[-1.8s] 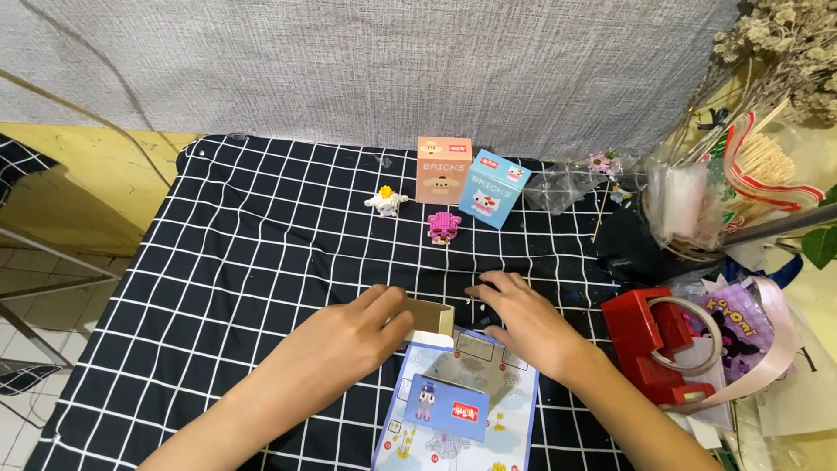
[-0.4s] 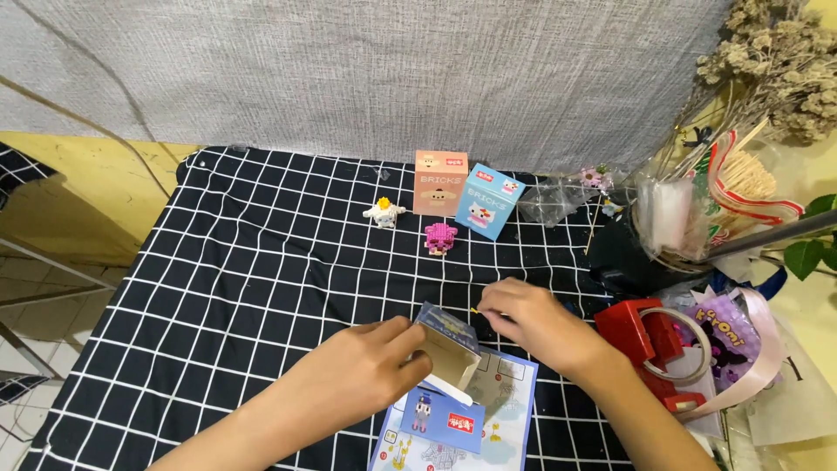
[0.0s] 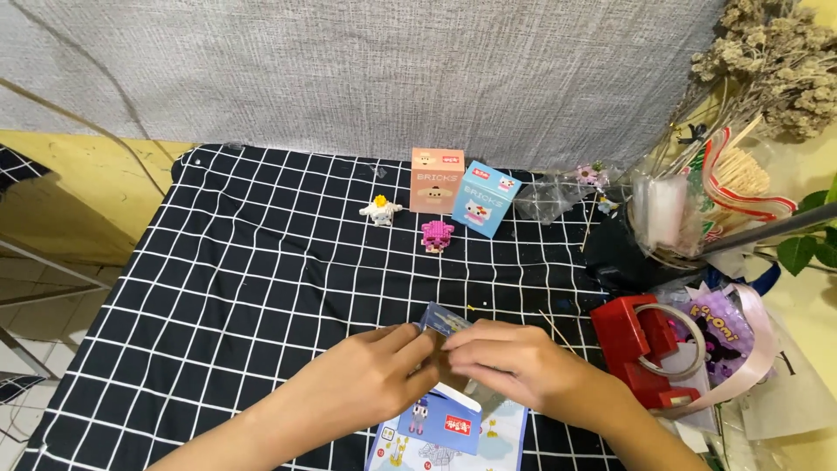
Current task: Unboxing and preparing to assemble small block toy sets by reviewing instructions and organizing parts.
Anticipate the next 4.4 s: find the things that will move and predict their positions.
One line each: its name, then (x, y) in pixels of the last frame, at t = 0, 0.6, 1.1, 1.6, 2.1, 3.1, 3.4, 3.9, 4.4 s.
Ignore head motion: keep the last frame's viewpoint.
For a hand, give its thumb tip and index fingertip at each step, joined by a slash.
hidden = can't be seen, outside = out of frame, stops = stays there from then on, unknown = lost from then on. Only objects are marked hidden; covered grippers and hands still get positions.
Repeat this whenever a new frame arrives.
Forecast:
blue BRICKS box with white puppy character: (445, 353) (433, 349) (430, 343) (431, 344) (433, 346) (435, 350) (438, 353) (439, 354) (433, 339)
left hand: (420, 360)/(418, 371) (375, 347)/(396, 355) (362, 344)/(393, 346) (368, 348)/(393, 350) (366, 349)/(395, 353) (372, 353)/(398, 354) (386, 354)/(400, 365) (385, 356)/(403, 363) (374, 342)/(400, 340)
right hand: (464, 376)/(447, 367) (487, 313)/(469, 293) (494, 335)/(476, 322) (488, 323)/(480, 333) (518, 334)/(500, 343) (502, 320)/(502, 324) (465, 351)/(458, 347) (503, 320)/(486, 319) (518, 328)/(498, 331)

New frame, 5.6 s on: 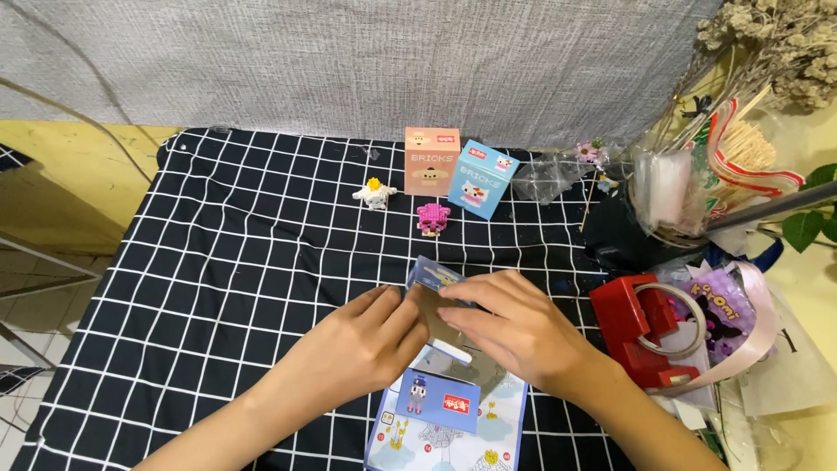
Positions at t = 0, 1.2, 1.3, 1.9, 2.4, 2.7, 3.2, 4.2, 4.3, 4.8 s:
blue BRICKS box with white puppy character: (438, 307) (458, 279) (458, 279) (458, 279) (458, 279) (458, 279) (458, 279) (458, 279) (458, 279) (460, 287)
periwinkle BRICKS box with Kuromi character: (438, 399) (434, 411) (401, 375) (364, 335) stops
purple-edged instruction sheet: (460, 434) (479, 388) (479, 385) (494, 408) (493, 409) (494, 402) (514, 371) (518, 376) (532, 373) (573, 219)
left hand: (403, 314)/(406, 327) (414, 439)/(429, 359) (393, 414)/(395, 333) (376, 439)/(364, 372) (474, 462)/(468, 429) (459, 455)/(478, 452) (464, 441)/(483, 418) (464, 430)/(489, 404) (455, 405)/(477, 384) (434, 304)/(450, 280)
right hand: (457, 328)/(444, 315) (519, 363)/(526, 361) (533, 351)/(533, 351) (567, 392)/(555, 410) (494, 405)/(480, 364) (497, 397)/(480, 354) (529, 389)/(510, 353) (513, 406)/(513, 397) (536, 397)/(533, 385) (543, 250)/(559, 218)

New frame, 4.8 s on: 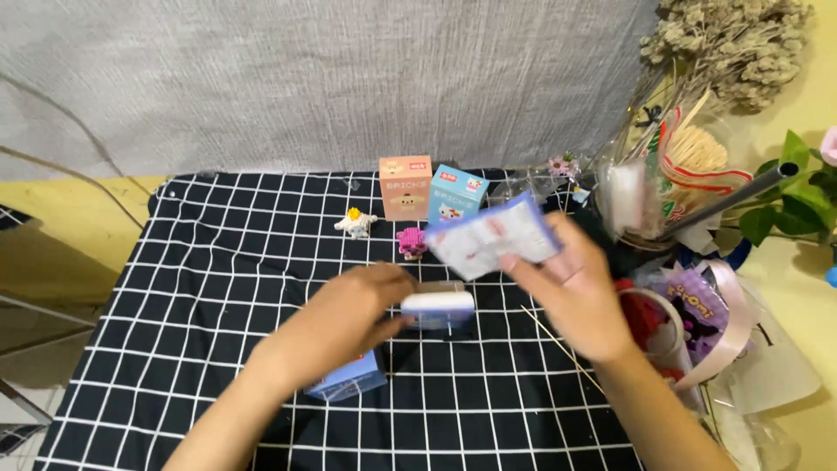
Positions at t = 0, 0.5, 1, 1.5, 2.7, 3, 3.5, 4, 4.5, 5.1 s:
blue BRICKS box with white puppy character: (437, 307) (443, 328) (445, 325) (446, 317) (451, 324) (450, 321) (451, 322) (448, 321) (450, 325) (458, 324)
purple-edged instruction sheet: (492, 237) (446, 298) (456, 336) (464, 351) (460, 346) (452, 349) (455, 335) (450, 339) hidden hidden
left hand: (407, 326)/(421, 302) (377, 343)/(403, 337) (383, 343)/(409, 339) (403, 346)/(414, 343) (422, 361)/(428, 360) (419, 359)/(425, 364) (407, 359)/(417, 363) (405, 365)/(418, 368) (403, 369)/(419, 368) (412, 371)/(423, 375)
right hand: (506, 265)/(518, 233) (484, 317)/(481, 309) (496, 335)/(462, 326) (514, 340)/(482, 322) (479, 339)/(483, 353) (463, 348)/(469, 354) (472, 352)/(490, 360) (465, 343)/(489, 367) (452, 356)/(486, 373) (467, 356)/(487, 369)

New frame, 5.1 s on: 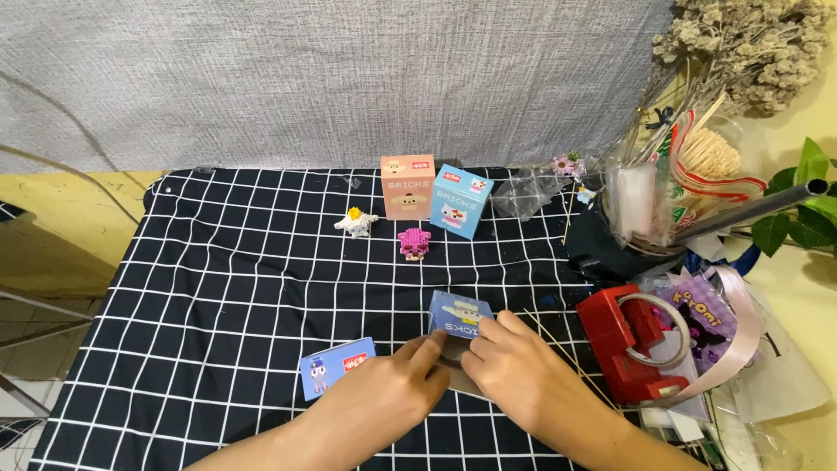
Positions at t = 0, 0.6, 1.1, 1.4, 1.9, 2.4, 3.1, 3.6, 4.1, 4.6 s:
purple-edged instruction sheet: hidden (469, 353) (478, 368) (479, 350) hidden hidden hidden hidden hidden hidden
left hand: (412, 378)/(424, 382) (417, 381)/(430, 384) (431, 381)/(442, 388) (439, 380)/(442, 367) (446, 341)/(444, 321) (437, 320)/(450, 283) (451, 349)/(445, 287) (447, 346)/(442, 310) (443, 339)/(444, 299) (442, 332)/(442, 293)
right hand: (468, 364)/(489, 377) (525, 379)/(496, 364) (508, 363)/(499, 368) (514, 392)/(479, 344) (486, 333)/(483, 321) (473, 301)/(451, 281) (464, 303)/(449, 299) (462, 309)/(448, 305) (462, 303)/(451, 299) (463, 302)/(453, 297)

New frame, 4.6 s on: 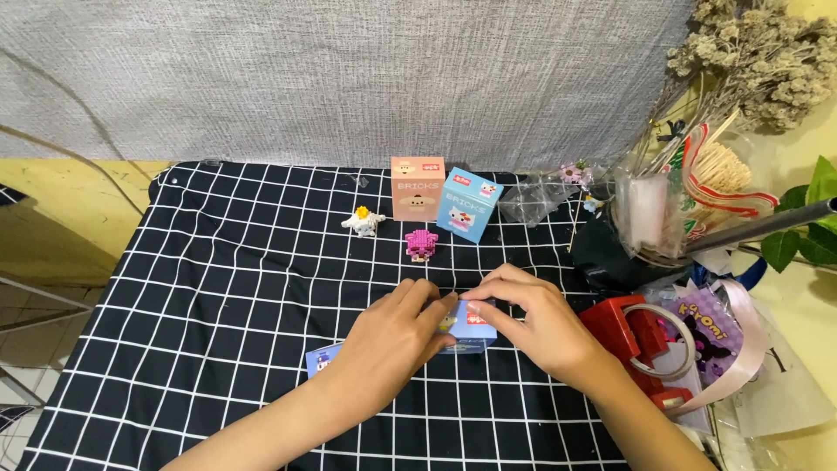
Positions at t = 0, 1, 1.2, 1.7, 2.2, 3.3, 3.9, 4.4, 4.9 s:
blue BRICKS box with white puppy character: (467, 326) (466, 324) (460, 322) (465, 262) (381, 174) (345, 184) stops
periwinkle BRICKS box with Kuromi character: (323, 361) (323, 361) (335, 364) (360, 369) (398, 388) (417, 380) (424, 372) (449, 364) (439, 366)
left hand: (451, 335)/(452, 295) (454, 344)/(453, 291) (451, 354)/(442, 272) (345, 409)/(329, 369) (377, 407)/(388, 367) (407, 392)/(410, 352) (426, 404)/(422, 404) (391, 420)/(366, 433) (442, 448)/(426, 430)
right hand: (473, 306)/(462, 300) (475, 342)/(458, 299) (485, 341)/(460, 298) (499, 296)/(508, 252) (406, 205)/(406, 166) (430, 392)/(438, 364) (488, 448)/(493, 446) (504, 449)/(486, 452) (488, 428)/(491, 398)

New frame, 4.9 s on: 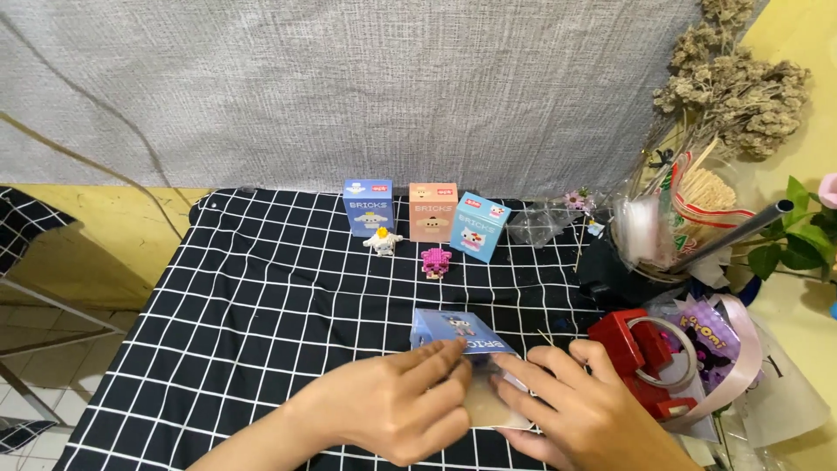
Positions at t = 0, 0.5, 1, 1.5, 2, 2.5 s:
periwinkle BRICKS box with Kuromi character: (458, 343) (479, 396) (474, 389) (448, 369) (450, 385) (421, 384)
clear plastic bag of small bricks: hidden hidden hidden (518, 347) (523, 378) (504, 390)
left hand: (461, 411)/(446, 402) (494, 431)/(503, 363) (448, 429)/(452, 356) (414, 376)/(422, 338) (417, 385)/(427, 348) (382, 374)/(397, 338)
right hand: (501, 417)/(503, 387) (512, 435)/(496, 404) (508, 416)/(505, 424) (539, 369)/(527, 357) (514, 376)/(502, 347) (513, 383)/(502, 367)

